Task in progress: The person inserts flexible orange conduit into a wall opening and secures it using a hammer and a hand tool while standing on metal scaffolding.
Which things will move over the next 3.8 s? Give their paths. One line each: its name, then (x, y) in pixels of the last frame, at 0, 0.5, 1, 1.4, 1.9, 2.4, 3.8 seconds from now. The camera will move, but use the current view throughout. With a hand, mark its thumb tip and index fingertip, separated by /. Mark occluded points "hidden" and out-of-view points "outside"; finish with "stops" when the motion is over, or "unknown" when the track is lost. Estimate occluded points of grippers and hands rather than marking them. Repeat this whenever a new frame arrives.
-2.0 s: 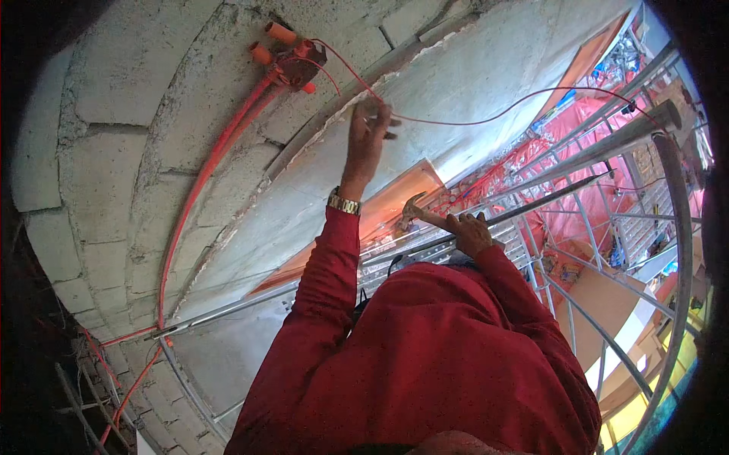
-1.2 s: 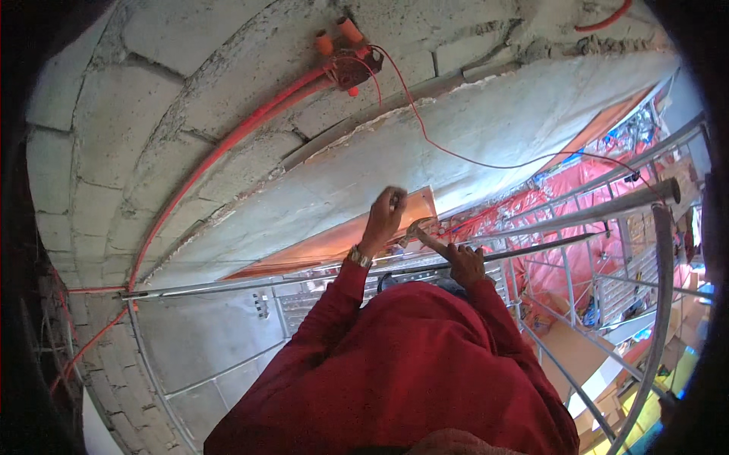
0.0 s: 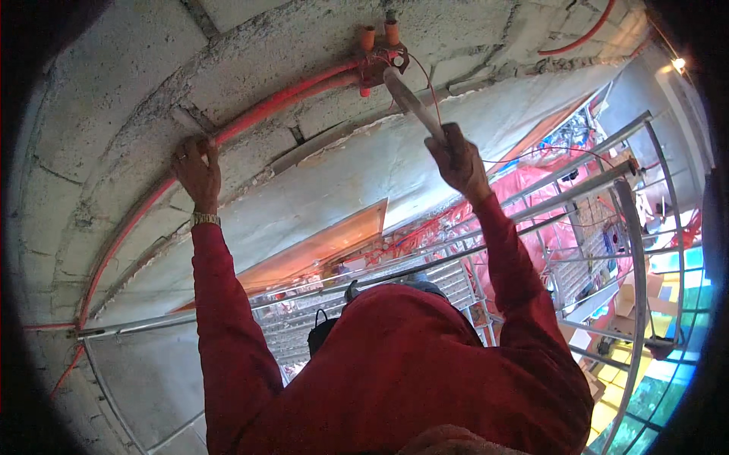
claw hammer with wooden handle: (417, 109) (416, 54) (367, 93) (348, 38) (464, 74) (461, 56) (381, 78)
left hand: (211, 142)/(198, 141) (219, 140)/(199, 139) (219, 139)/(195, 139) (218, 140)/(197, 142) (222, 139)/(201, 139) (228, 134)/(205, 129) (223, 139)/(201, 134)
right hand: (430, 142)/(443, 136) (436, 81)/(448, 71) (412, 100)/(411, 88) (381, 73)/(393, 43) (472, 105)/(481, 107) (452, 85)/(462, 83) (391, 103)/(398, 84)

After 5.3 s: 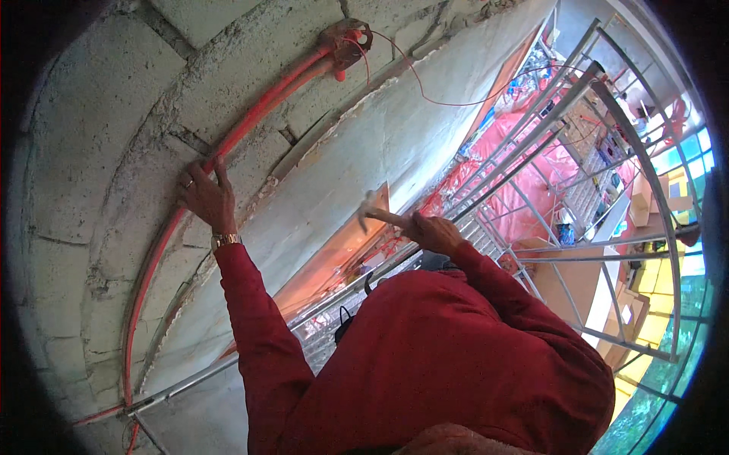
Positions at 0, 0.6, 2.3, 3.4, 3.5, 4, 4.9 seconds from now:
claw hammer with wooden handle: (388, 217) (445, 196) (442, 191) (437, 198) stops
left hand: (220, 159)/(197, 165) (213, 164)/(190, 168) (218, 165)/(211, 162) (219, 176)/(193, 179) (219, 171)/(192, 174) (207, 177)/(186, 183) (215, 185)/(191, 182)
right hand: (404, 236)/(416, 223) (448, 218)/(458, 214) (451, 212)/(450, 207) (443, 217)/(452, 212) stops

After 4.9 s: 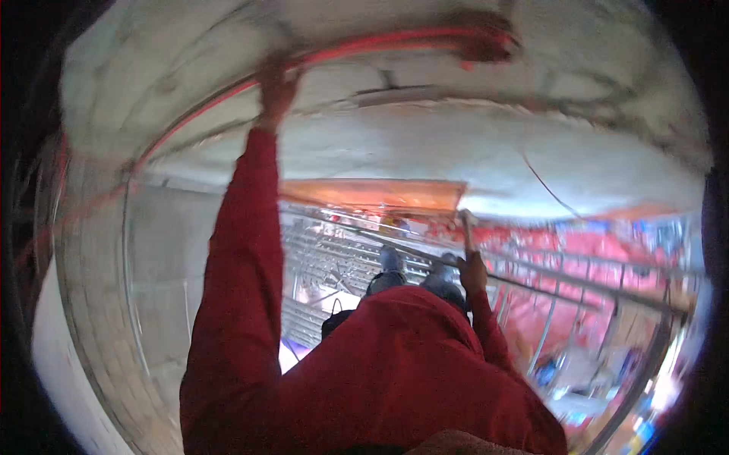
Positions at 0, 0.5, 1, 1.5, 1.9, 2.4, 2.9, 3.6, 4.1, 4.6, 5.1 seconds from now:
claw hammer with wooden handle: (468, 238) (485, 235) (496, 234) (448, 227) (388, 219) (406, 223) (388, 212) (273, 179) (251, 184) (155, 172) (110, 189)
left hand: (306, 70)/(291, 55) (323, 58)/(303, 43) (319, 248)/(318, 244) (332, 342)/(338, 344) (318, 319)/(327, 322) (335, 328)/(335, 328) (292, 320)/(297, 318) (132, 250)/(127, 248) (127, 253)/(127, 253) (129, 251)/(130, 253) (134, 257)/(134, 249)
right hand: (458, 259)/(470, 256) (473, 251)/(482, 254) (487, 248)/(491, 251) (447, 247)/(455, 242) (390, 235)/(400, 234) (395, 230)/(399, 227) (381, 224)/(386, 222) (274, 193)/(280, 190) (252, 199)/(257, 194) (156, 188)/(160, 183) (109, 193)/(114, 189)

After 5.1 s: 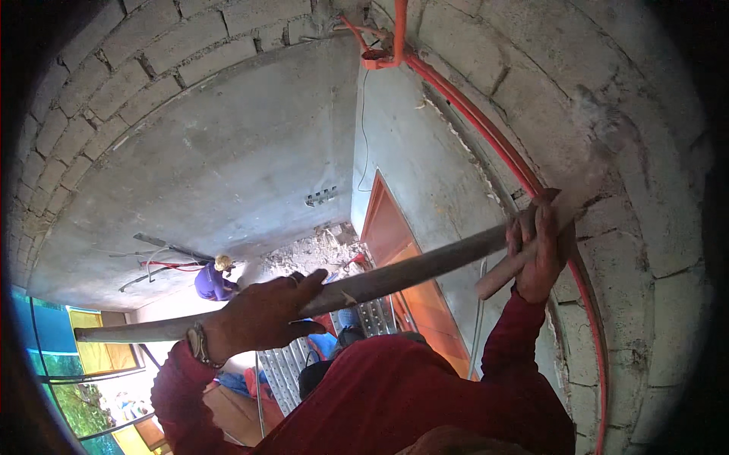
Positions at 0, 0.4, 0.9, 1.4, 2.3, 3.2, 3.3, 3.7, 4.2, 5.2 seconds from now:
claw hammer with wooden handle: (557, 213) (506, 166) (514, 167) (492, 160) (474, 163) (473, 172) (471, 175) (381, 191) (271, 203) (238, 180)
long orange flexible conduit: (584, 290) (584, 290) (584, 290) (584, 290) (584, 290) (584, 290) (584, 290) (584, 290) (584, 290) (503, 134)
left hand: (325, 331)/(320, 276) (315, 338)/(321, 292) (255, 249)/(260, 220) (245, 245)/(244, 226) (272, 297)/(269, 274) (275, 299)/(274, 274) (284, 289)/(282, 264) (320, 209)/(338, 205) (244, 173)/(254, 178) (230, 161)/(240, 167)
right hand: (548, 212)/(537, 202) (493, 172)/(492, 175) (514, 210)/(513, 187) (497, 222)/(484, 220) (469, 193)/(473, 201) (466, 213)/(469, 206) (464, 213)/(465, 204) (377, 219)/(396, 220) (365, 127)/(358, 116) (457, 102)/(468, 107)

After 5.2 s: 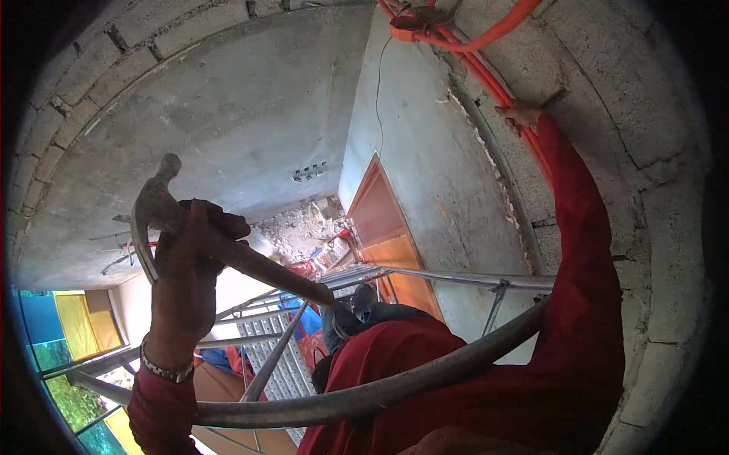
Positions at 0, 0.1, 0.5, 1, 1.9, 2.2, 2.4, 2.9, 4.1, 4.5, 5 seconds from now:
claw hammer with wooden handle: (222, 248) (223, 251) (235, 264) (237, 263) (246, 268) (246, 273) (251, 271) (248, 274) (229, 303) (225, 307) (223, 314)
long orange flexible conduit: (538, 157) (536, 157) (533, 154) (491, 101) (515, 132) (505, 123) (508, 125) (584, 272) stops
left hand: (208, 223)/(224, 221) (211, 225)/(226, 225) (224, 230)/(245, 238) (239, 240)/(254, 243) (253, 244)/(262, 247) (250, 240)/(256, 234) (258, 236)/(259, 221) (264, 248)/(254, 201) (271, 314)/(270, 307) (267, 324)/(266, 318) (268, 329)/(266, 325)
right hand: (493, 110)/(503, 117) (492, 111)/(502, 117) (491, 116)/(504, 120) (486, 107)/(499, 102) (490, 88)/(500, 100) (486, 85)/(493, 89) (488, 85)/(499, 96) (490, 83)/(500, 94) (490, 84)/(499, 94) stops

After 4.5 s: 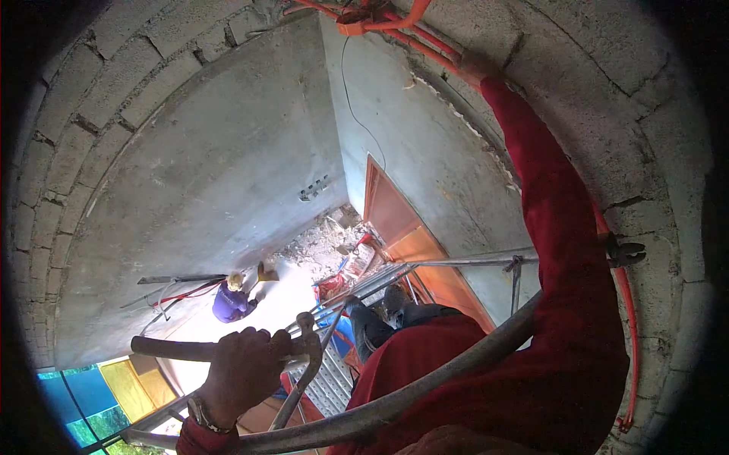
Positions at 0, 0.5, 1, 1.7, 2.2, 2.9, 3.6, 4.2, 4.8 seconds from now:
claw hammer with wooden handle: (237, 351) (237, 358) (236, 360) (228, 354) (225, 348) (224, 359) (228, 357) (225, 352) (264, 325)
long orange flexible conduit: (601, 225) (603, 224) (595, 214) (569, 178) (566, 178) (577, 190) (584, 202) (443, 58) (560, 143)
left hand: (279, 358)/(277, 353) (281, 363)/(278, 359) (281, 368)/(280, 362) (282, 364)/(282, 357) (279, 358)/(274, 348) (281, 364)/(278, 355) (279, 361)/(274, 355) (277, 346)/(270, 344) (274, 329)/(271, 316)
right hand: (446, 55)/(463, 63) (443, 57)/(458, 66) (442, 52)/(459, 63) (447, 56)/(460, 64) (441, 54)/(456, 66) (442, 58)/(458, 65) (443, 59)/(457, 62) (448, 73)/(451, 56) (342, 249)/(287, 207)

